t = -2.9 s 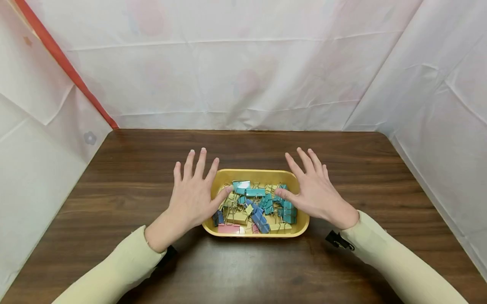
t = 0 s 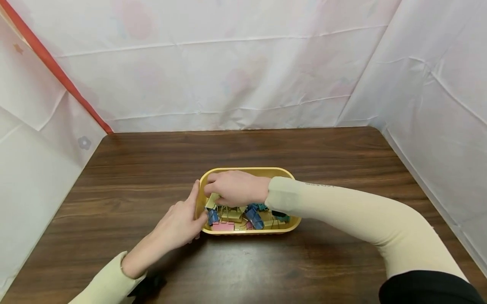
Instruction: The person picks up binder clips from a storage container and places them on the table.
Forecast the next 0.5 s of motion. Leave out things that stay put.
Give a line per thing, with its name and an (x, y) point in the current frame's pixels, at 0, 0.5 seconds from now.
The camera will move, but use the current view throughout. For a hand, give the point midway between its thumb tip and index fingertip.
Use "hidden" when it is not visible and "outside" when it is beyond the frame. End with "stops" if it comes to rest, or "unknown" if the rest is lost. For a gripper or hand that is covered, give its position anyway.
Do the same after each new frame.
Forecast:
yellow binder clip: (213, 200) (215, 191)
right hand: (204, 202) (209, 194)

